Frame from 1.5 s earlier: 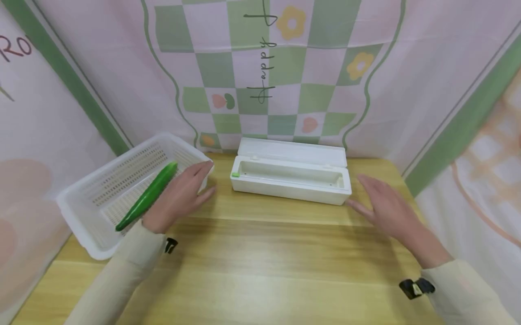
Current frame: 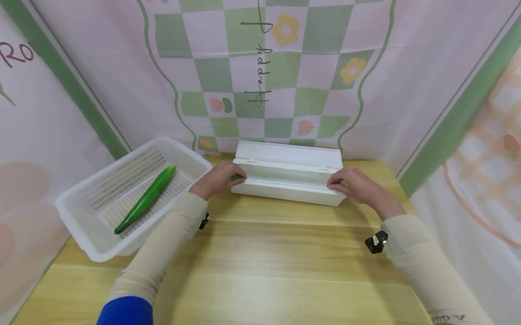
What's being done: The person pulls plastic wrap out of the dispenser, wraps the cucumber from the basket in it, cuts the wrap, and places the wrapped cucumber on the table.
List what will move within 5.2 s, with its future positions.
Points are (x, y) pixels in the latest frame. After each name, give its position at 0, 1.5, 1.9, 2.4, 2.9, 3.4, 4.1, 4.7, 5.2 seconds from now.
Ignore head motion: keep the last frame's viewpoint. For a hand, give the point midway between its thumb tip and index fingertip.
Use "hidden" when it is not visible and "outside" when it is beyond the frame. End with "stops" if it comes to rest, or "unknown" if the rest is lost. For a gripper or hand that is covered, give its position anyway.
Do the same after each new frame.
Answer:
clear plastic wrap sheet: (287, 182) (288, 173) (288, 171) (290, 167) (291, 163) (294, 161) (296, 159) (298, 174) (290, 202)
left hand: (256, 181) (257, 172) (256, 164) (255, 159) (255, 152) (255, 148) (254, 144) (248, 180) (237, 225)
right hand: (339, 189) (345, 171) (348, 169) (353, 165) (359, 158) (368, 152) (386, 136) (396, 161) (379, 228)

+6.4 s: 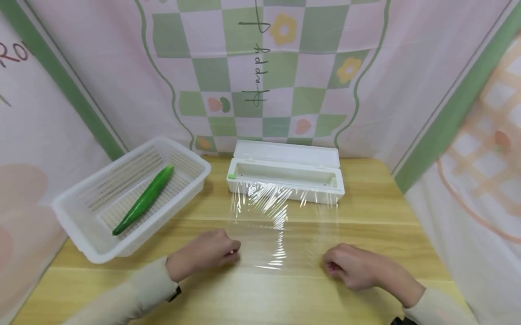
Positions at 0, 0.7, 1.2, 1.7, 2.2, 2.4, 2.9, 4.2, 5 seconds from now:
green cucumber: (147, 200) (147, 200) (147, 200) (147, 200) (147, 200) (147, 200) (147, 200) (142, 200) (141, 190)
left hand: (246, 257) (243, 256) (240, 260) (236, 254) (222, 216) (204, 202) (164, 187) (152, 205) (150, 199)
right hand: (352, 272) (334, 271) (340, 277) (349, 255) (358, 202) (356, 194) (353, 190) stops

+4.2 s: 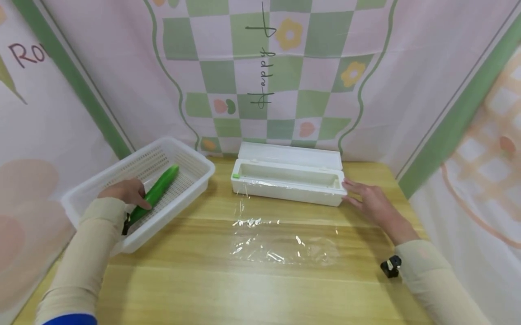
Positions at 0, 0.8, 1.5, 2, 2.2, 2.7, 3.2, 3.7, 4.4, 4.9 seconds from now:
green cucumber: (151, 197) (150, 189) (143, 182) (146, 173) (148, 171) (170, 169) (206, 172) (239, 184) (273, 214) (286, 232)
left hand: (157, 203) (155, 197) (146, 186) (147, 179) (150, 177) (171, 174) (205, 179) (237, 189) (270, 217) (283, 235)

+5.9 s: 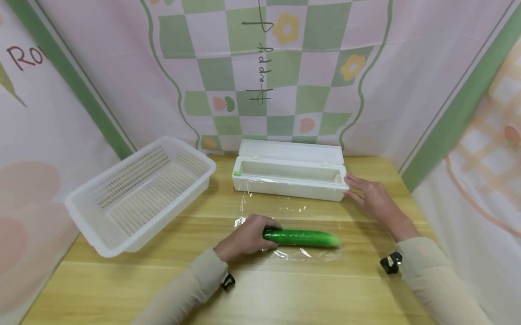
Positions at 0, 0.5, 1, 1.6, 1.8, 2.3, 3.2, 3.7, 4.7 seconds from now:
left hand: (292, 239) (292, 237) (289, 238) (261, 233) (248, 237) (251, 257) (248, 247) (250, 239) (261, 223)
right hand: (355, 186) (355, 187) (354, 197) (351, 234) (353, 248) (349, 261) (350, 251) (349, 242) (342, 236)

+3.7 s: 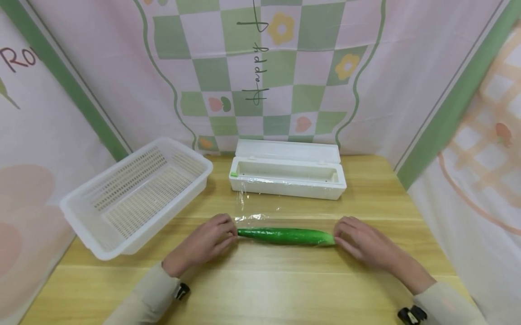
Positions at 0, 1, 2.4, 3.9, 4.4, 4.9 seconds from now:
left hand: (247, 239) (259, 223) (262, 231) stops

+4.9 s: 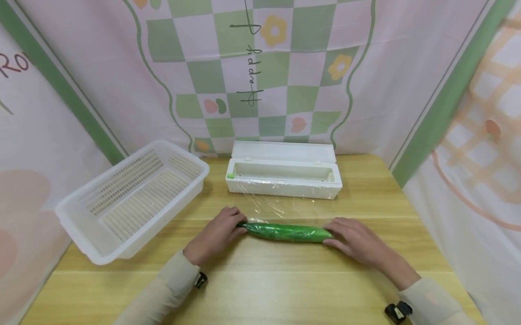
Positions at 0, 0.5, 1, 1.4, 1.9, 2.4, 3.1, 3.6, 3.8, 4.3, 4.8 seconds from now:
green cucumber: (285, 233) (284, 231) (284, 231) (285, 229) (284, 225) (283, 222) (285, 219) (284, 216) (284, 215) (284, 212) (285, 208)
clear plastic wrap sheet: (285, 215) (284, 213) (284, 213) (285, 212) (284, 210) (284, 207) (285, 206) (284, 204) (284, 203) stops
left hand: (258, 228) (257, 231) (257, 228) (257, 226) (258, 219) (263, 217) (282, 218) (282, 215) (281, 215) (283, 211) (284, 207)
right hand: (333, 236) (331, 232) (329, 229) (330, 229) (329, 226) (331, 226) (330, 223) (306, 219) (308, 217) (307, 214) (307, 210)

